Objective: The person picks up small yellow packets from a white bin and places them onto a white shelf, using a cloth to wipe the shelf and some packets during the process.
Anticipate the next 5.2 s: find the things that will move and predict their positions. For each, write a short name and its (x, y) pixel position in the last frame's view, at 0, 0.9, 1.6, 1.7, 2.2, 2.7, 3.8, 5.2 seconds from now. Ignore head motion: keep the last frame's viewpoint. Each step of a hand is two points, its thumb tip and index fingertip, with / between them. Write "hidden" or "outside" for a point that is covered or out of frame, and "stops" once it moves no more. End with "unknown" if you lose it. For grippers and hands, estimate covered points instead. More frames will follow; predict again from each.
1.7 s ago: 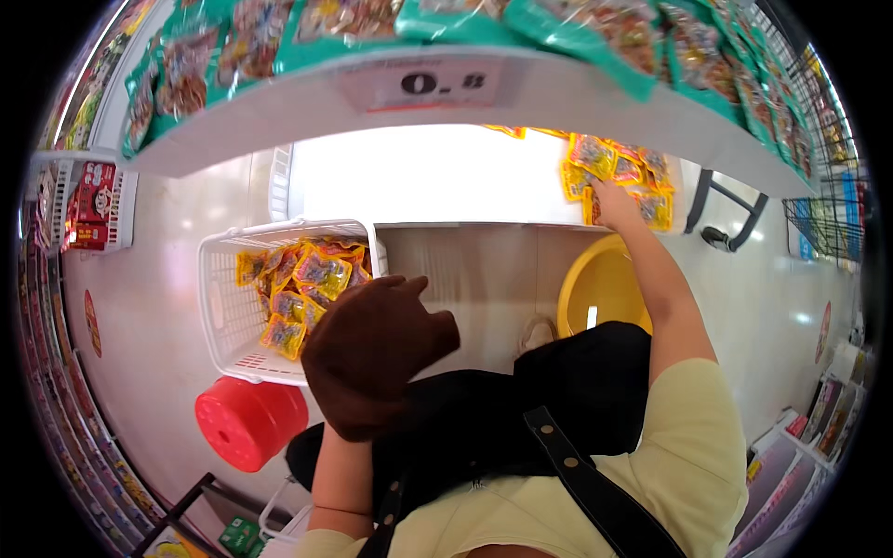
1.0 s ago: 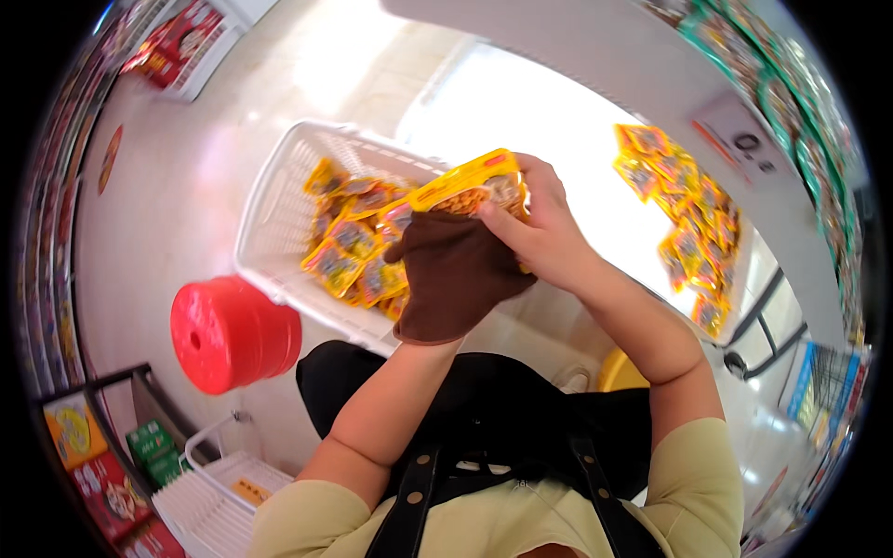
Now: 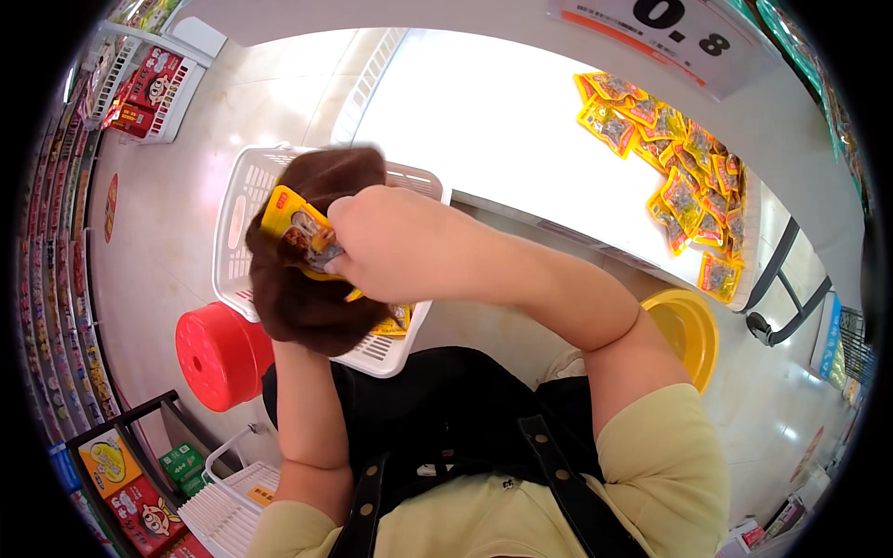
brown cloth: (310, 265) (199, 282) (387, 258) (383, 259) (344, 253) (287, 260) (225, 234) (343, 195)
yellow snack packet: (304, 234) (398, 234) hidden hidden hidden hidden hidden hidden
yellow snack packet: (608, 126) (608, 126) (382, 202) (372, 206) (384, 241) (358, 240) (400, 248) hidden
left hand: (273, 236)/(294, 209) (264, 234)/(268, 239) (408, 243)/(405, 229) (408, 237)/(399, 226) (392, 227)/(375, 181) (336, 225)/(307, 206) (302, 211)/(263, 145) (412, 190)/(392, 148)
right hand: (348, 271)/(374, 249) (474, 152)/(480, 119) (437, 246)/(416, 232) (434, 256)/(412, 245) (411, 240)/(401, 236) (400, 232)/(426, 230) (596, 131)/(607, 102) (678, 189)/(691, 175)

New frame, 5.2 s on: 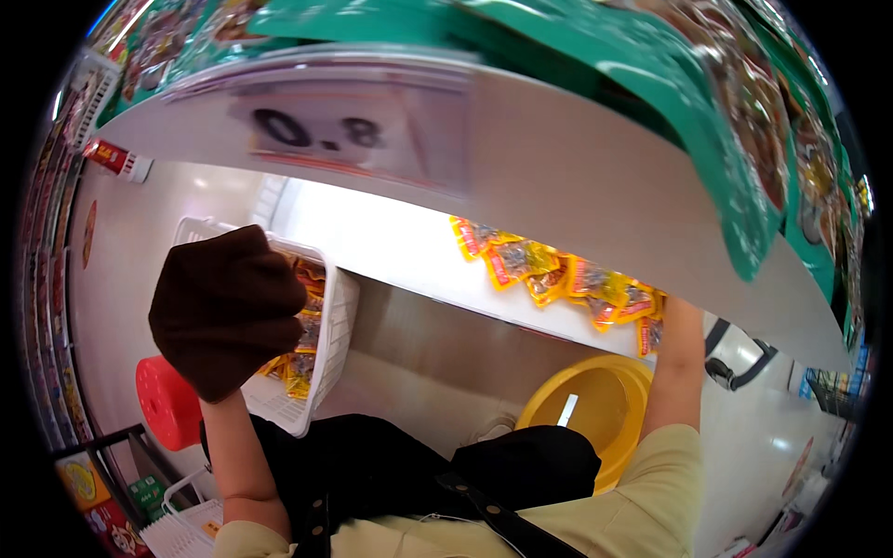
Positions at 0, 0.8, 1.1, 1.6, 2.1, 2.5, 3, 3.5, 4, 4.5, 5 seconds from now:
brown cloth: (223, 310) (248, 353) (221, 373) (211, 365) (253, 354) (238, 351) (205, 365) (149, 351) (245, 314) (218, 356) (168, 384)
yellow snack packet: hidden (272, 311) (228, 362) (232, 356) (262, 306) (257, 324) (214, 370) (251, 352) (251, 352) hidden hidden
yellow snack packet: hidden (369, 225) (369, 225) (369, 225) (369, 225) (369, 225) (369, 225) (369, 225) (308, 214) (233, 328) (224, 366)
left hand: (280, 296)/(261, 258) (277, 350)/(258, 329) (262, 371)/(227, 326) (250, 357)/(209, 315) (297, 355)/(275, 317) (260, 331)/(241, 308) (183, 325)/(197, 319) (164, 329)/(155, 317) (278, 327)/(269, 318) (266, 338)/(217, 301) (248, 352)/(194, 348)
right hand: (635, 225)/(652, 207) (291, 290)/(312, 296) (240, 350)/(252, 354) (259, 369)/(257, 347) (299, 364)/(267, 342) (262, 307)/(279, 306) (265, 386)/(233, 350) (334, 240)/(336, 203) (330, 197)/(318, 203) (262, 352)/(257, 341) (267, 387)/(242, 363)

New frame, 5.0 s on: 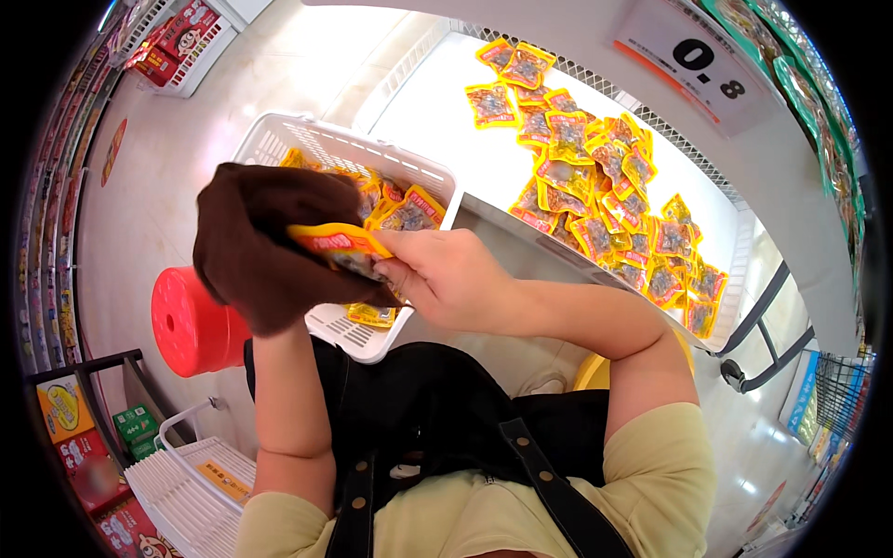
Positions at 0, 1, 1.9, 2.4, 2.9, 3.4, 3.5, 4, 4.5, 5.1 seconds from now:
brown cloth: (268, 244) (329, 234) (381, 213) (436, 224) (428, 241) (405, 239) (406, 230) (308, 207) (299, 207) (396, 242)
yellow snack packet: (342, 248) (354, 214) hidden hidden hidden hidden hidden hidden hidden hidden
yellow snack packet: hidden hidden (559, 171) (450, 148) (485, 174) (460, 231) (460, 217) (397, 209) (407, 226) hidden
yellow snack packet: hidden hidden hidden hidden hidden hidden hidden (566, 183) (562, 179) (452, 206)
left hand: (407, 224)/(354, 190) (365, 190)/(360, 166) (412, 222)/(389, 188) (462, 210)/(451, 197) (483, 261)/(474, 211) (455, 254)/(433, 195) (453, 244)/(428, 187) (354, 192)/(334, 157) (311, 157)/(314, 144) (439, 225)/(422, 189)
right hand: (397, 282)/(373, 247) (365, 242)/(361, 200) (547, 181)/(562, 179) (497, 166)/(486, 184) (543, 140)/(521, 155) (479, 191)/(497, 187) (477, 192)/(495, 187) (418, 209)/(431, 200) (538, 196)/(562, 191) (478, 177)/(460, 182)

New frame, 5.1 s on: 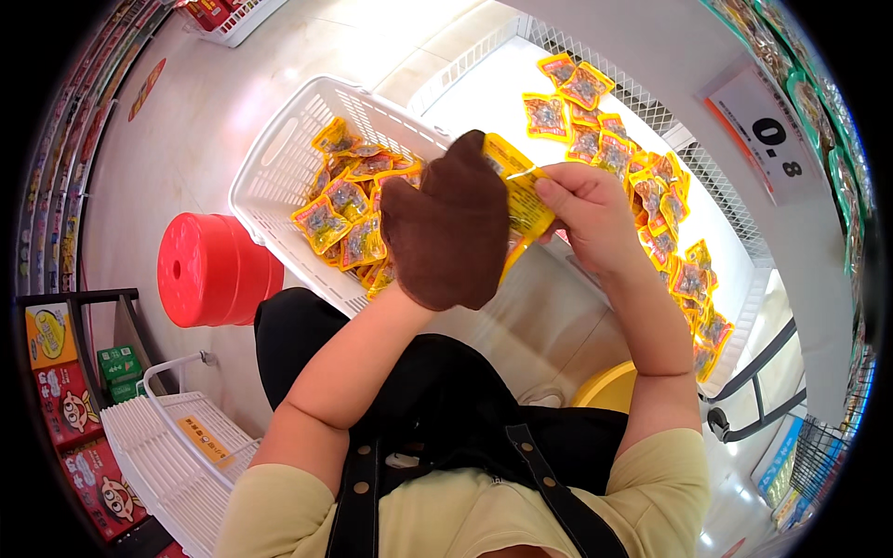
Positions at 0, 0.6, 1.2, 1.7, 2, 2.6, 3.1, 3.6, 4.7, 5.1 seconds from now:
brown cloth: (446, 226) (418, 249) (409, 206) (311, 174) (362, 162) (445, 234) (425, 211) (389, 180) (328, 156) (444, 190)
yellow snack packet: (516, 202) (481, 151) (483, 181) (456, 192) (457, 236) hidden hidden hidden hidden hidden
bunch of yellow snack packets: hidden hidden hidden hidden (661, 181) (491, 182) (477, 280) (450, 255) (496, 208) hidden
left hand: (491, 219)/(485, 180) (502, 255)/(495, 182) (479, 183)/(449, 138) (369, 141)/(342, 133) (400, 156)/(376, 127) (473, 213)/(466, 186) (491, 178)/(460, 154) (464, 176)/(449, 136) (395, 189)/(390, 174) (504, 219)/(508, 235)
right hand: (546, 181)/(525, 182) (499, 237)/(494, 203) (491, 201)/(488, 170) (482, 187)/(492, 147) (646, 194)/(661, 168) (514, 221)/(512, 208) (487, 255)/(489, 245) (511, 262)/(488, 239) (567, 197)/(568, 172) (633, 247)/(661, 214)

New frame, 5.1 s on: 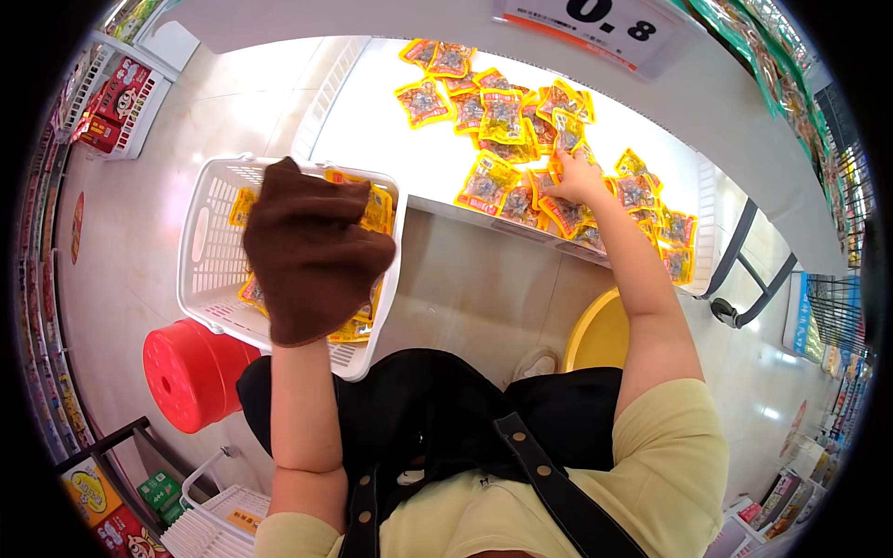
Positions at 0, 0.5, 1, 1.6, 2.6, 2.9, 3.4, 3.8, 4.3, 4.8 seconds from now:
brown cloth: (310, 251) (380, 254) (387, 266) (370, 239) (357, 239) (364, 238) (339, 236) (210, 218) (243, 218) (335, 224)
pair of yellow snack packets: (572, 170) (589, 153) (431, 250) (412, 241) (413, 217) (391, 278) (386, 253) (347, 212) (338, 256) hidden
pair of yellow snack packets: hidden hidden hidden hidden hidden hidden hidden hidden (559, 190) (577, 187)
left hand: (378, 248)/(383, 264) (442, 253)/(439, 238) (416, 234)/(415, 230) (421, 210)/(425, 192) (400, 209)/(392, 183) (397, 203)/(397, 194) (383, 200)/(377, 199) (277, 207)/(242, 170) (312, 206)/(265, 162) (353, 156)/(364, 184)
right hand: (557, 191)/(573, 147) (609, 150)/(617, 125) (444, 274)/(449, 228) (431, 231)/(450, 200) (463, 204)/(470, 168) (421, 293)/(401, 240) (423, 250)/(417, 216) (370, 207)/(383, 181) (541, 190)/(582, 164) (567, 187)/(577, 167)

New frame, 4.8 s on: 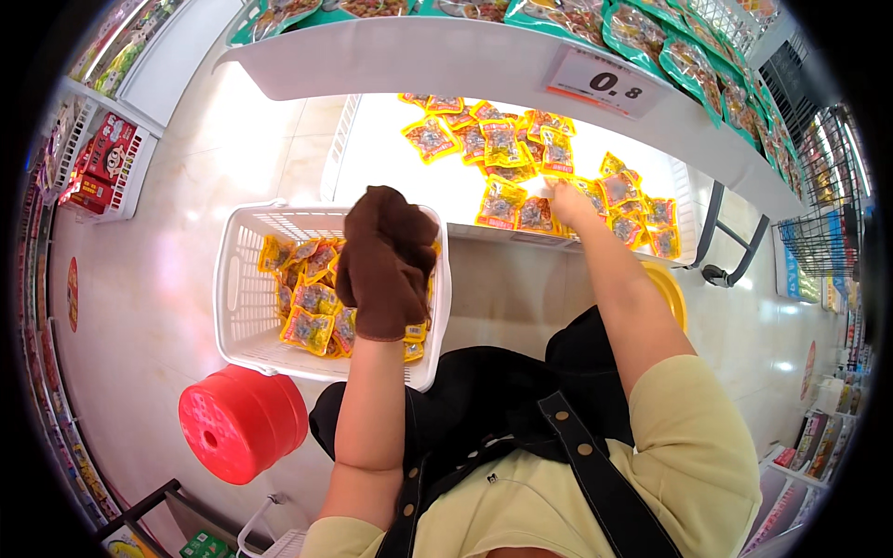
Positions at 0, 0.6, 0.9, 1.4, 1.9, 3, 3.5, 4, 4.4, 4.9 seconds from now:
brown cloth: (385, 262) (414, 258) (412, 273) (422, 223) (416, 265) (447, 278) (287, 253) (281, 271) (325, 255) (341, 254)
pair of yellow snack packets: (569, 198) (473, 257) (484, 282) (484, 250) (504, 250) (521, 306) (420, 326) (396, 330) stops
yellow snack packet: (534, 215) (534, 215) (534, 215) (534, 215) (534, 215) (534, 215) (534, 215) (534, 215) (541, 221) (515, 212)
left hand: (393, 199)/(407, 224) (470, 246)/(454, 224) (456, 242)/(446, 226) (453, 244)/(447, 175) (454, 242)/(446, 213) (491, 307)/(504, 252) (365, 272)/(339, 236) (361, 280)/(334, 268) (390, 269)/(377, 255) (404, 269)/(392, 251)
right hand: (561, 200)/(566, 180) (457, 239)/(465, 235) (475, 280)/(476, 274) (482, 233)/(496, 243) (512, 193)/(492, 212) (462, 279)/(448, 297) (421, 277)/(435, 288) (504, 185)/(508, 173) (521, 204)/(548, 196) (505, 185)/(527, 203)

